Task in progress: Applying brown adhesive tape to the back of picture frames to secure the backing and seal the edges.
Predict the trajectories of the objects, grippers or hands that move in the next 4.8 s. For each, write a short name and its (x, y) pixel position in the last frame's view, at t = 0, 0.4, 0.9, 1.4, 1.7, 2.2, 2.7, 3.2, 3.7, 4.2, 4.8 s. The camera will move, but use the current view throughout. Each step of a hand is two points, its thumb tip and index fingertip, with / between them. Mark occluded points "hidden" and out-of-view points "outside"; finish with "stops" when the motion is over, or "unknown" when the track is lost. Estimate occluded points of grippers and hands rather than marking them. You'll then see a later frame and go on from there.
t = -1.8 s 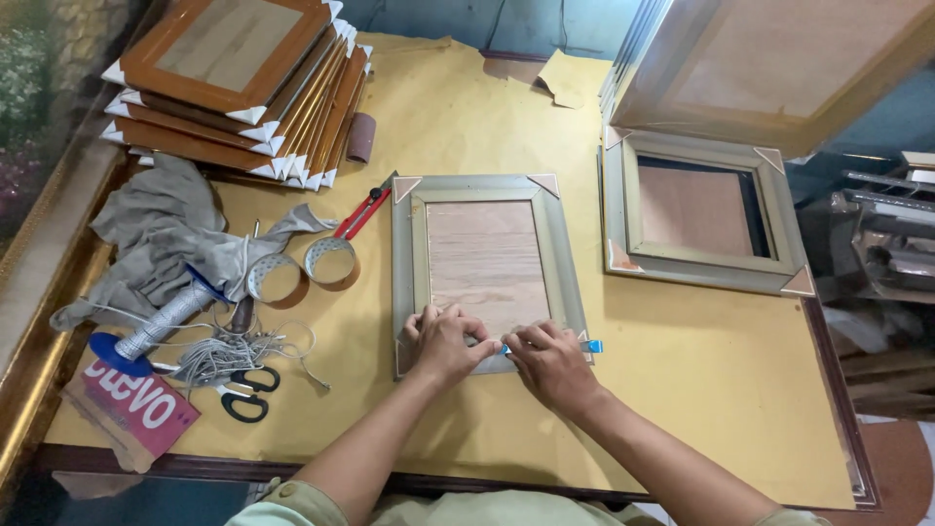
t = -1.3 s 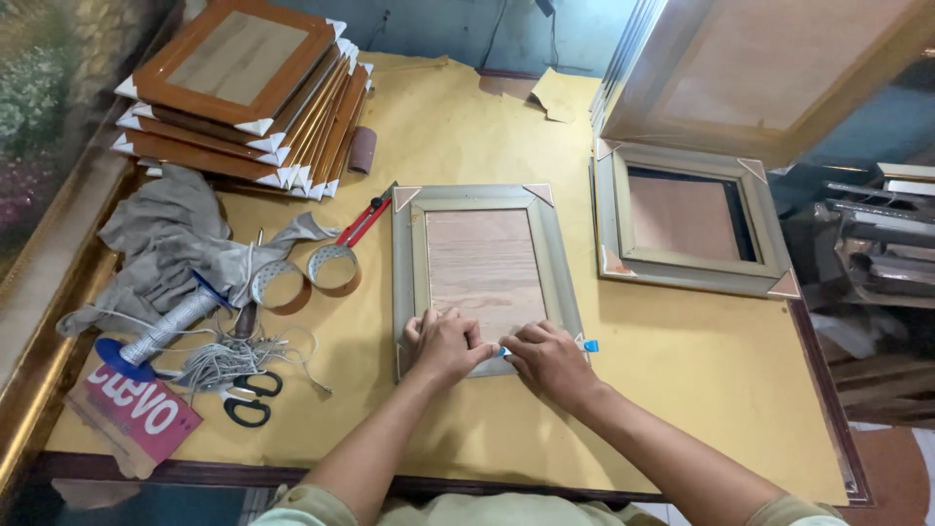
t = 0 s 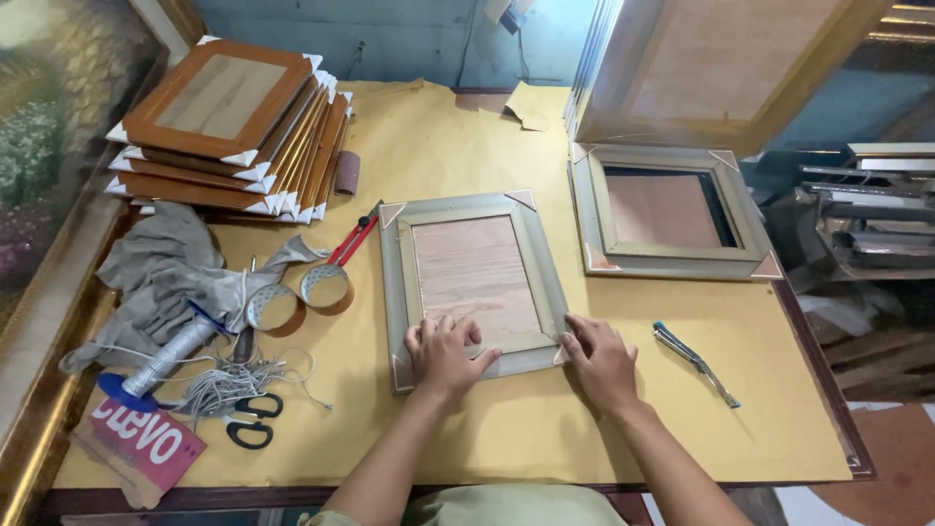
brown tape roll: (326, 289) (326, 289) (326, 289) (348, 289) (448, 349) (450, 371) (459, 403) (467, 403) (484, 344) (469, 363) (454, 366)
left hand: (495, 355)/(475, 344) (498, 386)/(483, 343) (457, 363)/(453, 373) (349, 312)/(349, 299) (437, 343)/(449, 327) (455, 347)/(468, 355) (468, 356)/(475, 377) (478, 347)/(486, 366) (514, 392)/(492, 358) (487, 356)/(463, 378) (468, 360)/(457, 377)
right hand: (568, 336)/(571, 315) (565, 334)/(570, 315) (565, 334)/(569, 317) (568, 332)/(577, 312) (514, 330)/(503, 313) (483, 346)/(477, 344) (483, 368)/(490, 373) (492, 380)/(506, 371) (519, 333)/(519, 342) (526, 325)/(522, 326) (536, 306)/(539, 309)

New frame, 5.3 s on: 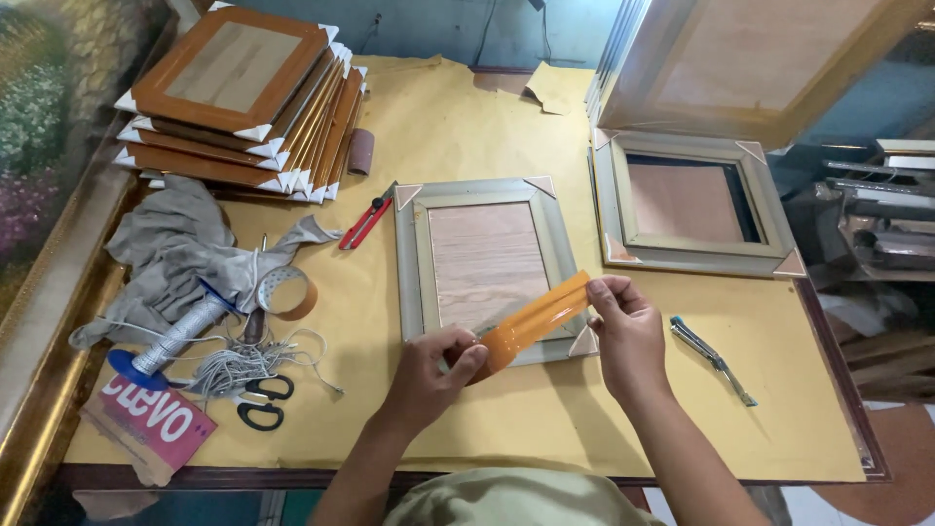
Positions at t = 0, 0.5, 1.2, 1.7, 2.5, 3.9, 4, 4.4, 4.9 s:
brown tape roll: (470, 355) (455, 354) (405, 337) (432, 339) (436, 337) (420, 351) (424, 348) (404, 351) (399, 352)
small grey rag: (269, 256) (269, 256) (269, 256) (269, 256) (269, 256) (269, 256) (269, 256) (269, 256) (225, 239)
left hand: (481, 350)/(475, 365) (439, 339)/(448, 356) (440, 354)/(409, 319) (461, 359)/(441, 325) (463, 355)/(445, 324) (443, 368)/(419, 320) (426, 365)/(404, 323) (398, 365)/(389, 340) (399, 369)/(388, 341)
right hand: (597, 282)/(596, 288) (612, 280)/(609, 285) (576, 317)/(596, 302) (580, 324)/(585, 332) (576, 324)/(592, 319) (572, 292)/(585, 286) (551, 272)/(561, 267) (311, 238)/(294, 243) (212, 199)/(214, 207)

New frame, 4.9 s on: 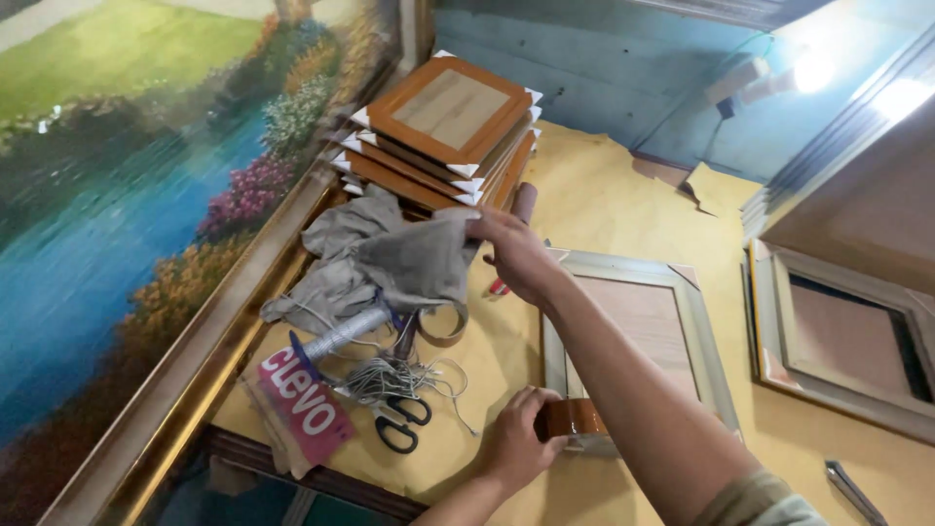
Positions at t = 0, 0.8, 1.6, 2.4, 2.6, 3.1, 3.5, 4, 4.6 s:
brown tape roll: (570, 419) (560, 420) (578, 407) (572, 410) (577, 413) (581, 410) (583, 414) (575, 402) (550, 400)
small grey rag: (424, 260) outside outside outside outside outside (717, 505) outside (792, 520)
left hand: (566, 437)/(559, 404) (576, 446)/(559, 409) (597, 425)/(592, 386) (591, 421)/(585, 393) (598, 419)/(590, 394) (600, 418)/(591, 393) (601, 418)/(593, 391) (600, 420)/(591, 390) (582, 415)/(579, 390)
right hand: (469, 230)/(464, 237) (750, 476)/(757, 441) (724, 471)/(722, 436) (716, 473)/(721, 434) (721, 472)/(724, 434) (700, 460)/(688, 420) (627, 450)/(622, 415) (725, 462)/(730, 436) (677, 445)/(663, 417)

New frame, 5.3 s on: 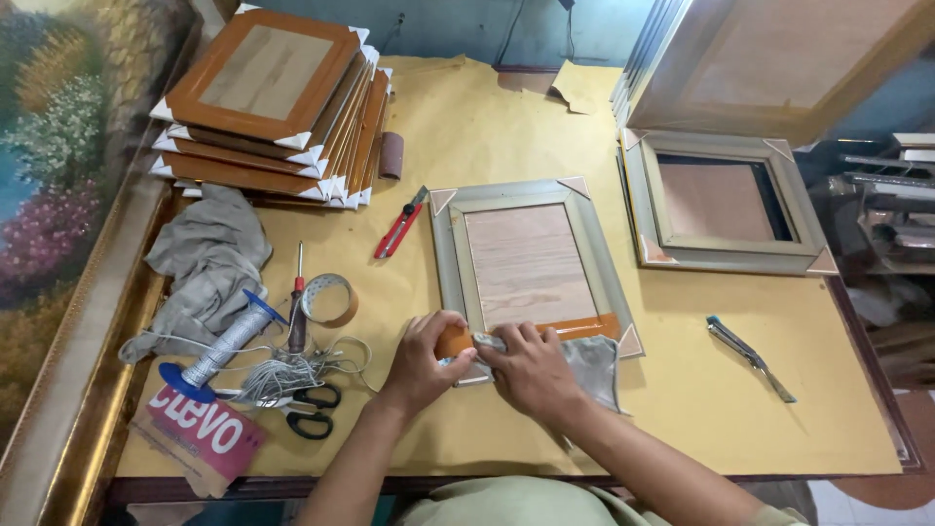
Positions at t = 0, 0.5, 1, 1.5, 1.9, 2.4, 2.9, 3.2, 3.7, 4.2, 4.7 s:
small grey rag: (589, 365) (588, 371) (605, 364) (655, 408) (653, 386) stops
red box cutter: (399, 226) (399, 226) (399, 226) (399, 226) (399, 226) (399, 226) (390, 235) (447, 245) (495, 373) (485, 378) (484, 373)
left hand: (472, 353)/(465, 325) (476, 349)/(466, 323) (478, 346)/(466, 319) (480, 345)/(468, 321) (474, 347)/(468, 325) (417, 357)/(403, 324) (347, 409)/(344, 428) (403, 369)/(394, 351) (454, 332)/(447, 339) (457, 334)/(458, 335) (462, 336)/(458, 329)
right hand: (494, 369)/(478, 357) (493, 370)/(485, 347) (501, 355)/(502, 349) (637, 324)/(634, 326) (713, 326)/(710, 321) (471, 246)/(474, 261) (382, 228)/(404, 234) (440, 243)/(442, 259) (487, 365)/(490, 375) (480, 379)/(481, 399) (476, 385)/(482, 404)

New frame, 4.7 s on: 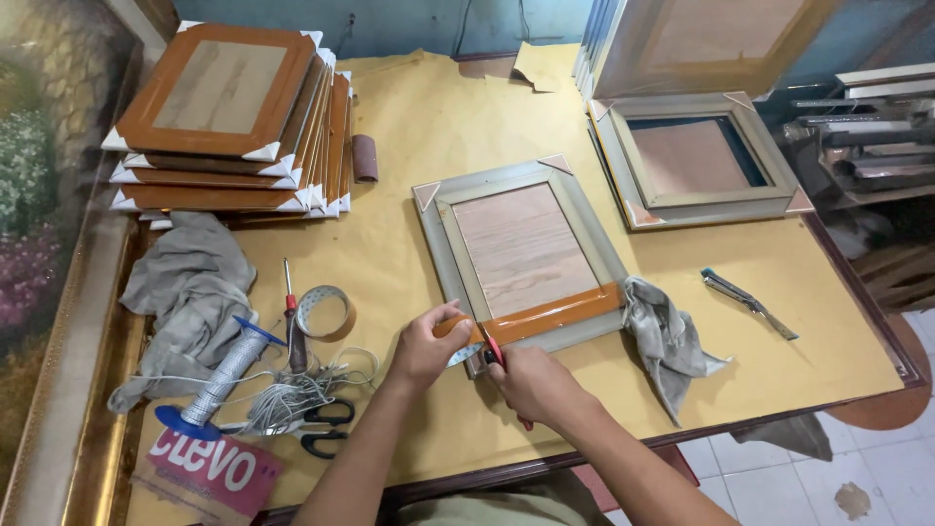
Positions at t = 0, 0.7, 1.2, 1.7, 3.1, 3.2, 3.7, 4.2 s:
brown tape roll: (457, 336) (457, 337) (456, 338) (456, 336) (424, 338) (414, 330) (417, 332) (426, 338)
small grey rag: (666, 339) (666, 339) (666, 339) (666, 339) (666, 339) (666, 339) (776, 290) outside
red box cutter: (498, 358) (494, 358) (492, 352) (494, 353) (525, 312) (536, 309) (677, 273) (685, 273)
left hand: (470, 325)/(464, 319) (472, 325)/(468, 319) (472, 324)/(467, 321) (473, 326)/(468, 322) (431, 347)/(427, 357) (434, 351)/(427, 351) (450, 352)/(433, 335) (487, 348)/(466, 351)
right hand: (492, 371)/(502, 389) (493, 370)/(504, 385) (492, 365)/(504, 384) (494, 367)/(504, 384) (531, 327)/(536, 321) (544, 325)/(546, 318) (670, 277)/(675, 285) (674, 286)/(684, 270)

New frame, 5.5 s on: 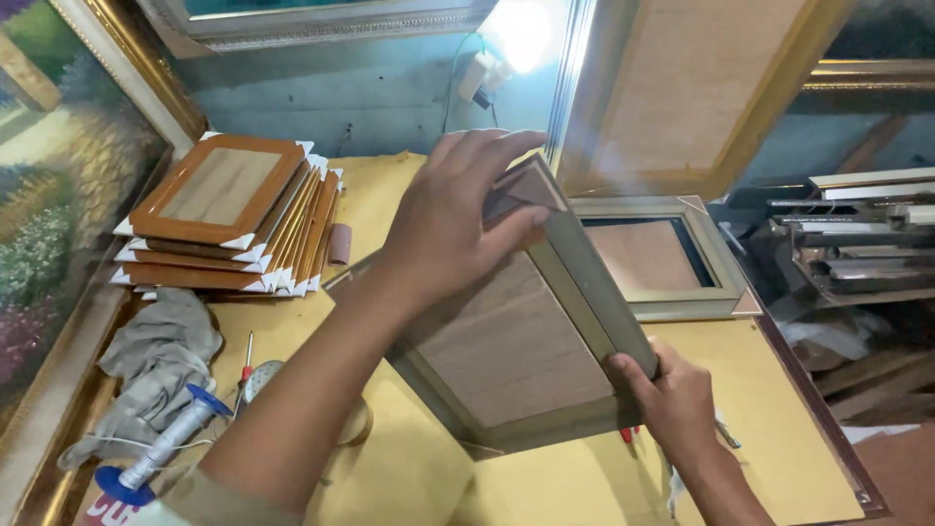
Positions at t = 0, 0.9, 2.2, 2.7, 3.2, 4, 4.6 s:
grey picture frame with plywood backing: (504, 321) (449, 334) stops
brown tape roll: (352, 422) (387, 420) (452, 426) (439, 439) (356, 425) (383, 420) (386, 418)
left hand: (537, 207)/(538, 157) (390, 455)/(401, 441) (461, 436)/(437, 447) (431, 434)/(434, 450) (383, 434)/(359, 429) (410, 434)/(391, 411) (410, 432)/(393, 404)
right hand: (618, 356)/(631, 365) (525, 335)/(539, 339) (485, 407)/(494, 418) (516, 365)/(527, 376) (539, 340)/(544, 349) (542, 349)/(545, 355) (538, 355)/(543, 366)

